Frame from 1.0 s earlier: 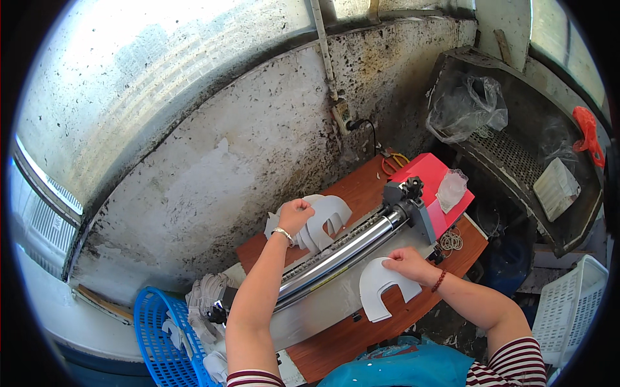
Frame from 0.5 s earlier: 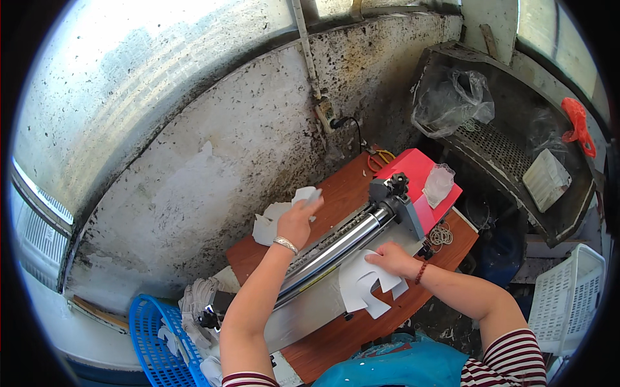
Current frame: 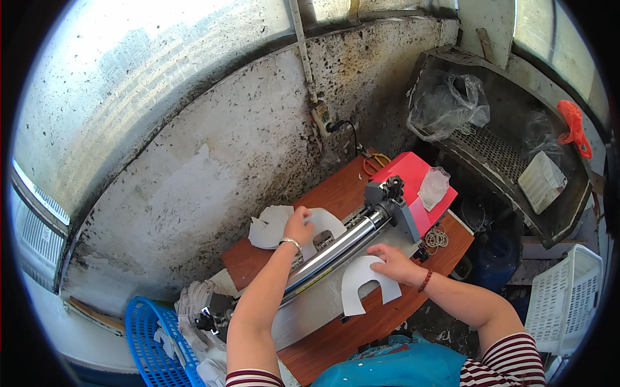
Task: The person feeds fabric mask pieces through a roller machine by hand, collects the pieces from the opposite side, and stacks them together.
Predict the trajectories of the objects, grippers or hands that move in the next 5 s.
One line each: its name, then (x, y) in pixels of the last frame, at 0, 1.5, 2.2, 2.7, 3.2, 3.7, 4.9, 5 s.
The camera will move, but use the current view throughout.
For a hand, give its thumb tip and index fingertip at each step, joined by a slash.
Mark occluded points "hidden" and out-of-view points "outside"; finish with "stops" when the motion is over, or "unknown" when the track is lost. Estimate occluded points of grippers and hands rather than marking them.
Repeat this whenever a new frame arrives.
stack of white fabric pieces: (270, 227) (274, 223) (272, 211) (277, 218) (293, 216) stops
left hand: (313, 225)/(314, 215) (297, 245)/(293, 218) (276, 228)/(265, 202) (273, 218)/(256, 199) (315, 236)/(309, 208) (312, 231)/(308, 203) (300, 224)/(306, 213) (304, 226)/(307, 212)
right hand: (371, 265)/(372, 260) (391, 300)/(394, 297) (391, 302)/(396, 300) (394, 310)/(403, 309) (394, 312)/(401, 310) (397, 304)/(405, 303) (395, 309)/(403, 309) (395, 309)/(403, 309)

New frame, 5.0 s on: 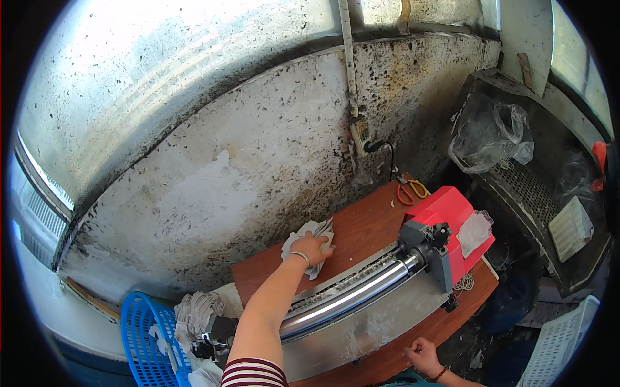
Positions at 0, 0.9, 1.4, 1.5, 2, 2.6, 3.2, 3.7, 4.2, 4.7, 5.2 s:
stack of white fabric pieces: (309, 245) (306, 223) (407, 349) (413, 359) (425, 376) outside (419, 380) (433, 368) (425, 366) (422, 369) (419, 371)
left hand: (323, 252)/(327, 236) (296, 226)/(280, 206) (384, 368)/(375, 333) (392, 375)/(382, 341) (422, 383)/(395, 358) outside/(388, 366) outside/(400, 362) (429, 384)/(406, 357) (425, 383)/(392, 355) unknown
right hand: (405, 350)/(413, 351) (410, 354)/(418, 353) (454, 304)/(423, 309) (457, 312)/(426, 320) (433, 370)/(442, 336) (414, 372)/(408, 370) (426, 334)/(420, 324) (450, 309)/(448, 301) (453, 293)/(454, 289) (469, 276)/(469, 276) (467, 278)/(466, 277)

